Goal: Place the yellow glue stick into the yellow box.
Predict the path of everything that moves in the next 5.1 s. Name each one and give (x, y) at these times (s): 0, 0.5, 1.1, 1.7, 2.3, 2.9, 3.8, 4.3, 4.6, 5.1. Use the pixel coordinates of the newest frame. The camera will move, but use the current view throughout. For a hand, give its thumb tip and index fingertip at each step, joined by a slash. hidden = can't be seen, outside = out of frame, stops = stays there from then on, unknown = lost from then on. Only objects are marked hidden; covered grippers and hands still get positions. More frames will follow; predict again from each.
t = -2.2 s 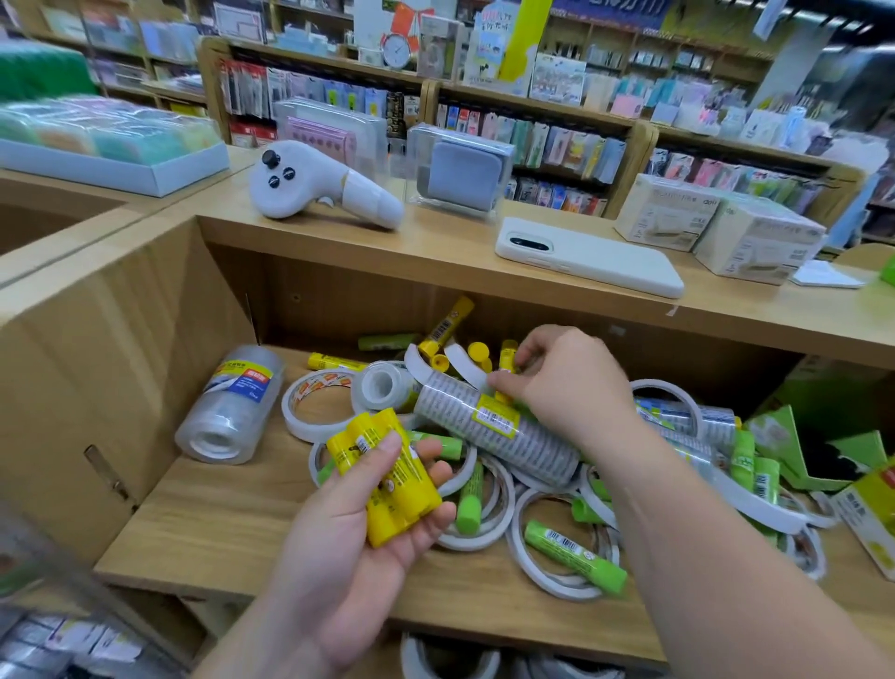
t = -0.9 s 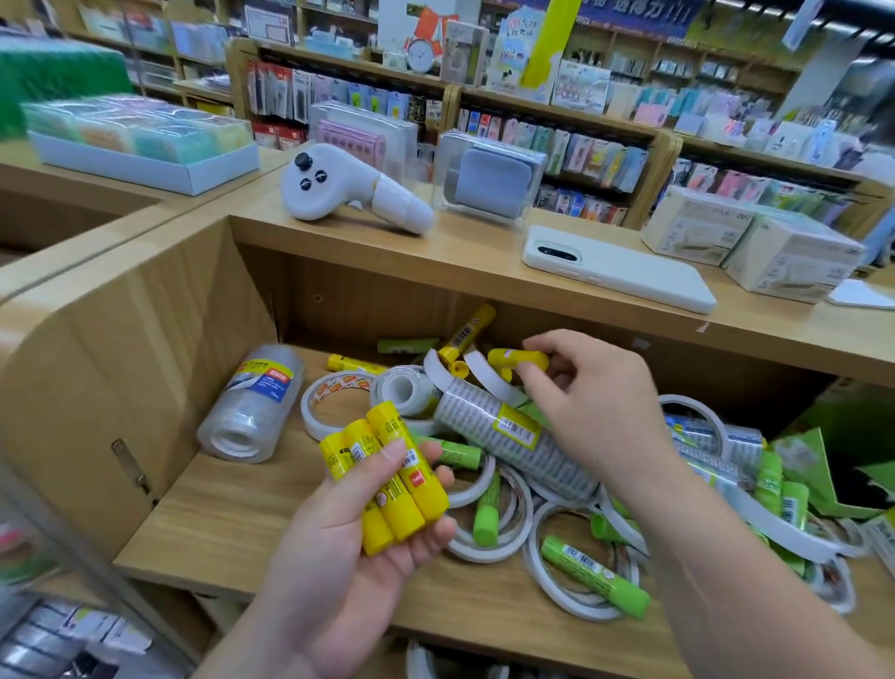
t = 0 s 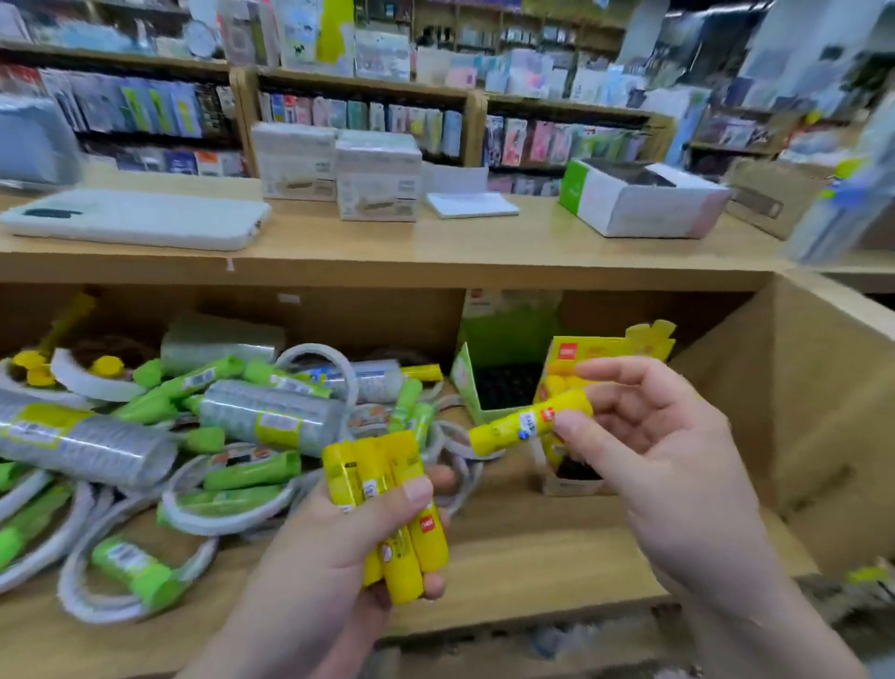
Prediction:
yellow glue stick: (417, 501) (582, 491) (577, 503) (625, 506) (713, 494) (732, 455) (617, 438) (613, 439) (623, 445) (663, 442)
yellow glue stick: (529, 421) (618, 427) (594, 442) (603, 442) (613, 442) stops
bunch of yellow glue sticks: (375, 515) (553, 498) (549, 511) (580, 513) (624, 514) (582, 490) (528, 490) (530, 490) (578, 498) (579, 469)
left hand: (435, 503)/(454, 484) (593, 498)/(586, 459) (602, 504)/(571, 460) (654, 521)/(600, 462) (710, 539)/(638, 460) (650, 493)/(594, 447) (575, 486)/(543, 439) (595, 484)/(547, 450) (637, 468)/(596, 446) (610, 422)/(593, 424)
right hand: (564, 421)/(575, 376) (617, 422)/(622, 404) (598, 425)/(599, 424) (638, 458)/(632, 432) (764, 476)/(748, 462) (708, 461)/(725, 409) (610, 425)/(619, 414) (611, 430)/(614, 425) (622, 424)/(617, 421) (642, 550)/(637, 484)

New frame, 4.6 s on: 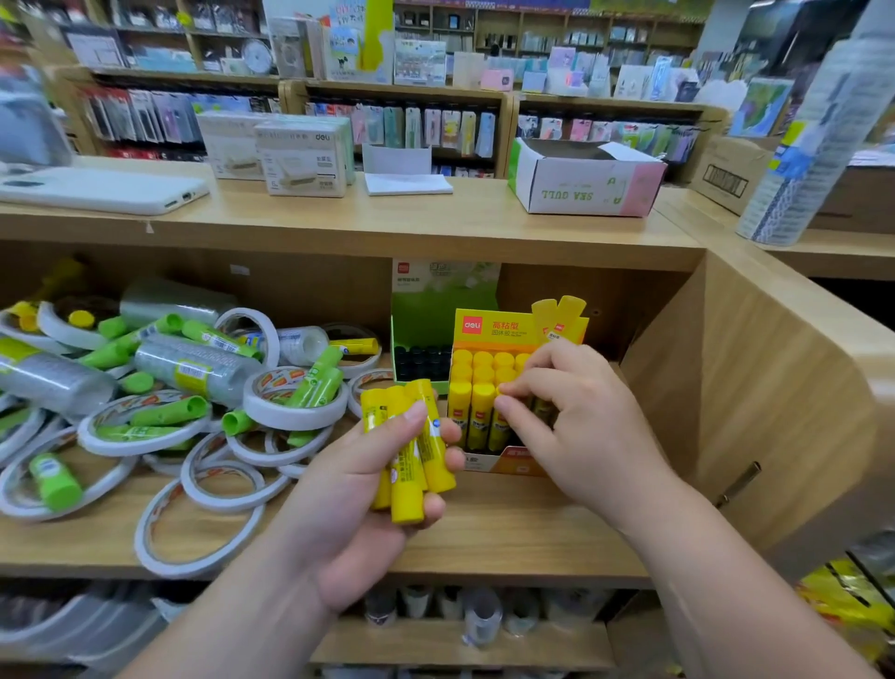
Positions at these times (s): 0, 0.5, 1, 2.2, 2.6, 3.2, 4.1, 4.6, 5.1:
bunch of yellow glue sticks: (406, 451) (431, 429) (449, 453) (422, 440) (419, 438) (415, 435) (471, 445) (451, 421) (428, 435)
yellow glue stick: hidden hidden hidden hidden hidden hidden (531, 419) (555, 411) (562, 401)
left hand: (454, 423)/(452, 409) (450, 380)/(470, 393) (476, 414)/(485, 403) (453, 439)/(454, 426) (450, 436)/(450, 422) (446, 434)/(448, 419) (520, 413)/(501, 368) (495, 425)/(481, 374) (461, 446)/(465, 399)
right hand: (500, 395)/(505, 394) (448, 504)/(464, 443) (573, 424)/(555, 404) (519, 383)/(538, 382) (536, 394)/(531, 379) (516, 387)/(532, 405) (554, 459)/(552, 418) (595, 406)/(601, 372) (564, 387)/(569, 369)

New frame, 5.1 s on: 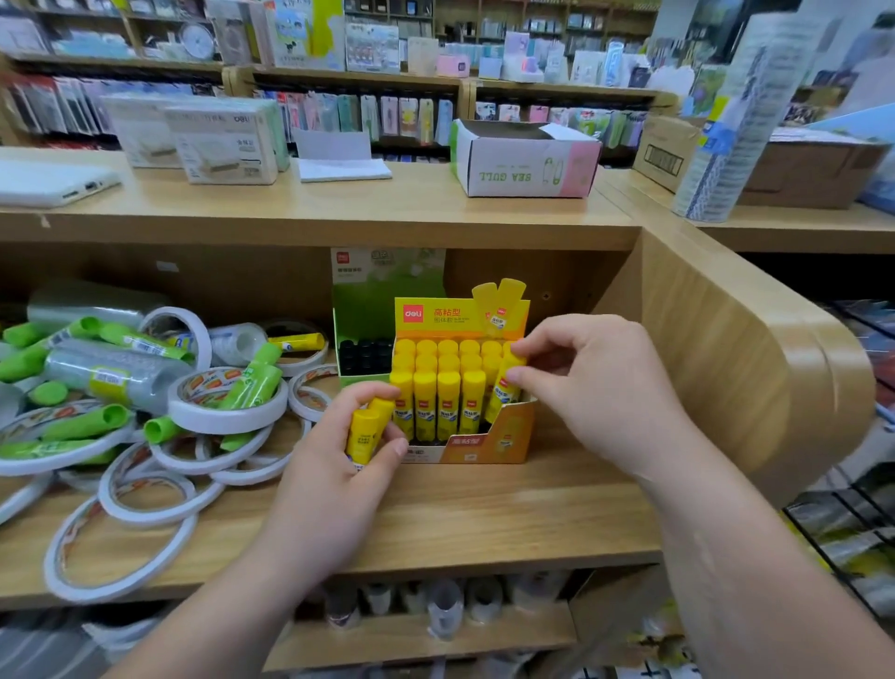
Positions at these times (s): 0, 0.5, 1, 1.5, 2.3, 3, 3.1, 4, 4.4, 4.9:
bunch of yellow glue sticks: (368, 430) (368, 436) (347, 445) (383, 456) (365, 430) (367, 430) (367, 431) (369, 433) (341, 452) (390, 449)
yellow glue stick: (505, 386) (492, 399) stops
yellow glue stick: hidden hidden (364, 436) (441, 451) (522, 374) (517, 385) (518, 385) (516, 388) (516, 387) hidden
left hand: (404, 439)/(404, 390) (403, 444)/(401, 395) (378, 427)/(379, 400) (452, 451)/(444, 432) (397, 423)/(408, 423) (398, 425)/(408, 421) (399, 425)/(411, 423) (401, 428)/(408, 429) (329, 402)/(391, 421) (401, 416)/(428, 433)
right hand: (506, 372)/(510, 354) (495, 389)/(506, 389) (492, 395)/(506, 400) (472, 405)/(473, 396) (518, 344)/(532, 348) (511, 387)/(524, 387) (511, 382)/(521, 384) (511, 380)/(520, 384) (516, 354)/(519, 371) (428, 416)/(421, 393)

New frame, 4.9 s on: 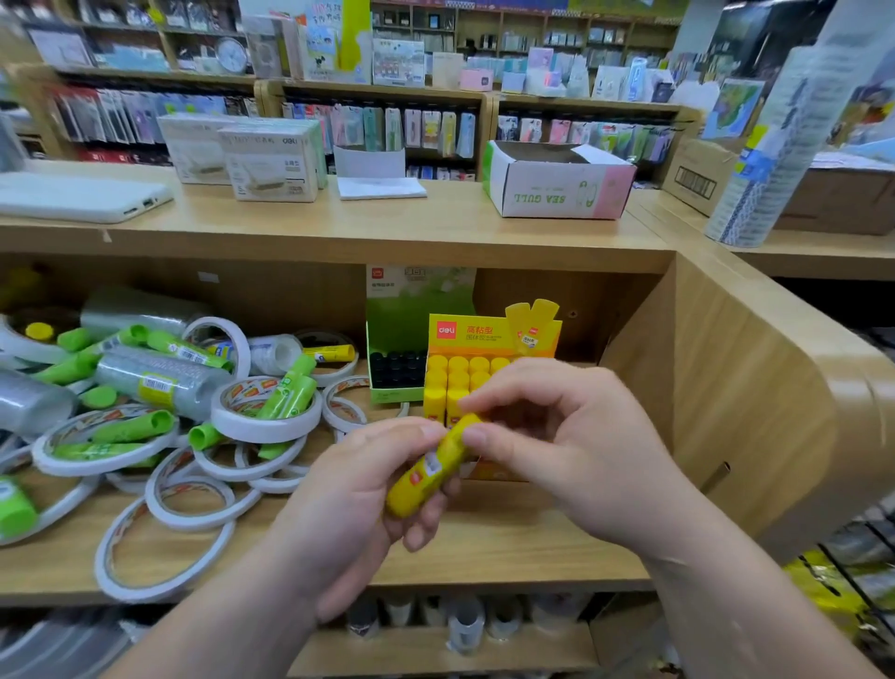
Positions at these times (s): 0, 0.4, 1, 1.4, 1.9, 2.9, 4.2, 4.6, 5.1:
bunch of yellow glue sticks: (432, 466) (440, 418) (458, 407) (431, 425) (427, 427) (437, 413) hidden hidden hidden
yellow glue stick: (327, 353) (327, 353) (327, 353) (327, 353) (327, 353) (327, 353) (278, 334) outside outside
left hand: (441, 433)/(466, 451) (415, 400)/(423, 385) (424, 435)/(420, 414) (424, 455)/(423, 447) (425, 454)/(422, 456) (300, 429)/(296, 412) (132, 391)/(154, 353) (55, 417)/(80, 380) outside
right hand: (468, 435)/(461, 412) (458, 467)/(474, 437) (470, 376)/(474, 373) (434, 404)/(445, 405) (439, 420)/(451, 414) (401, 406)/(411, 381) (304, 344)/(306, 327) outside/(27, 363) outside

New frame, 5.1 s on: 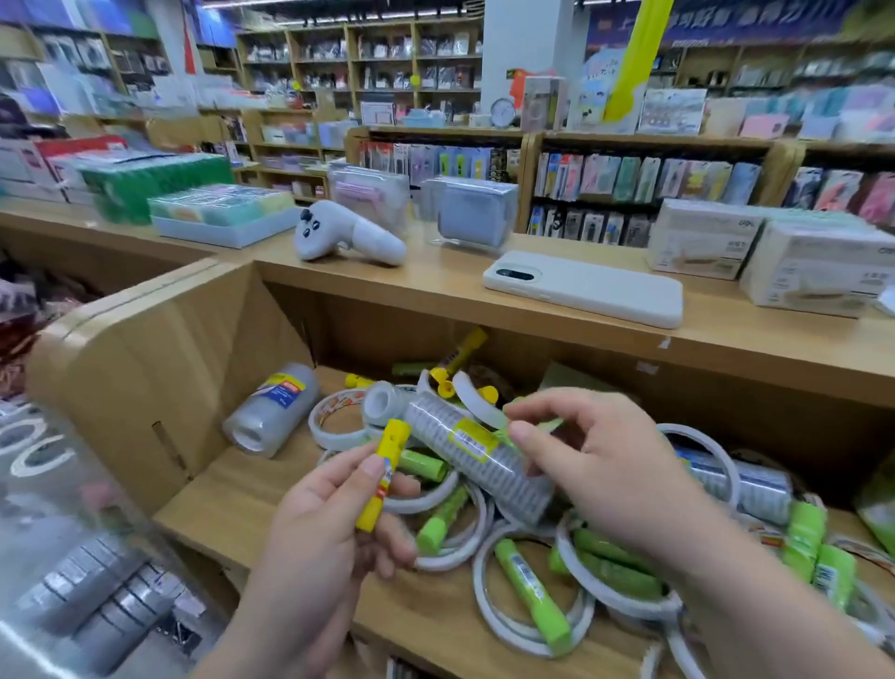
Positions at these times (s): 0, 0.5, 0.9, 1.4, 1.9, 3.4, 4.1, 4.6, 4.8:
yellow glue stick: (382, 475) (324, 436) (318, 422) (337, 440) (306, 431) (272, 436) (271, 441) (271, 434) (224, 435)
yellow glue stick: (485, 396) (482, 394) (480, 393) (380, 457) (331, 436) (296, 443) (294, 448) (294, 443) (248, 438)
yellow glue stick: (460, 353) (460, 353) (460, 353) (460, 353) (460, 353) (368, 472) (357, 485) (357, 488) (317, 486)
yellow glue stick: (446, 389) (446, 389) (446, 389) (446, 389) (446, 389) (446, 389) (439, 376) (331, 461) (290, 456)
left hand: (383, 460)/(399, 449) (325, 435)/(356, 407) (317, 425)/(355, 393) (345, 438)/(380, 426) (319, 426)/(358, 419) (299, 433)/(341, 429) (295, 454)/(340, 440) (298, 446)/(337, 437) (235, 480)/(303, 446)
right hand: (509, 425)/(498, 421) (476, 378)/(474, 383) (490, 383)/(488, 381) (419, 442)/(405, 424) (485, 366)/(482, 367) (433, 371)/(426, 347) (432, 380)/(433, 361) (335, 415)/(331, 408) (288, 411)/(293, 410)

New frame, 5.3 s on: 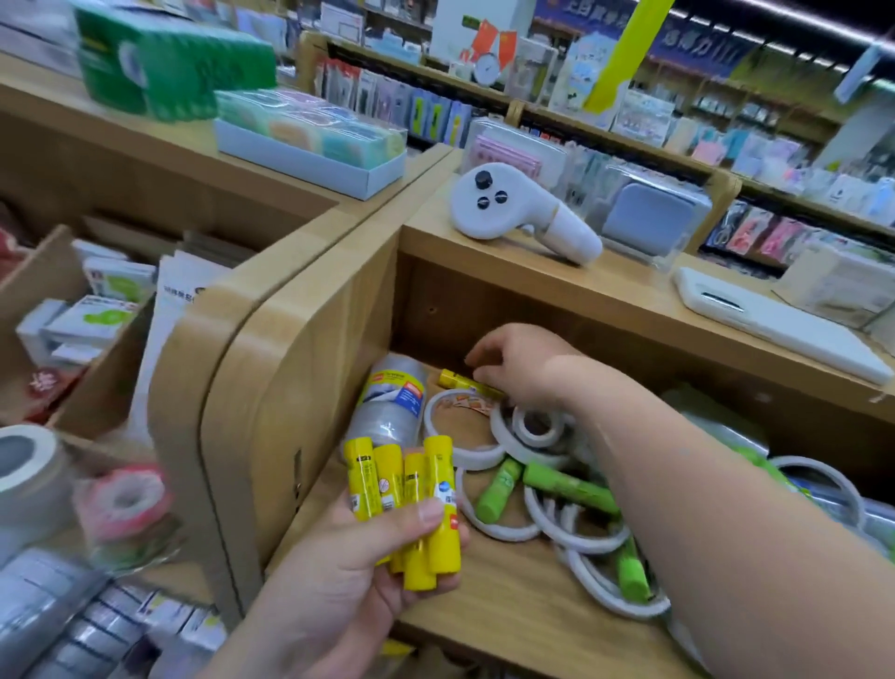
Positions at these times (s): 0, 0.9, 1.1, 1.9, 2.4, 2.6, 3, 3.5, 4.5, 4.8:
yellow glue stick: (366, 493) (413, 474) (544, 484) outside outside outside outside outside outside outside
yellow glue stick: (392, 497) (442, 476) (571, 488) outside outside outside outside outside outside outside
yellow glue stick: (417, 519) (459, 524) (549, 539) outside outside outside outside outside outside outside
yellow glue stick: (442, 504) (499, 499) (632, 517) outside outside outside outside outside outside outside
yellow glue stick: (470, 385) (556, 440) (653, 530) outside outside outside outside stops
left hand: (465, 552)/(458, 492) (549, 617)/(509, 460) (700, 661)/(632, 484) outside outside outside outside outside outside outside
right hand: (474, 368)/(465, 362) (550, 432)/(526, 403) (650, 514)/(642, 471) outside outside outside outside outside outside outside

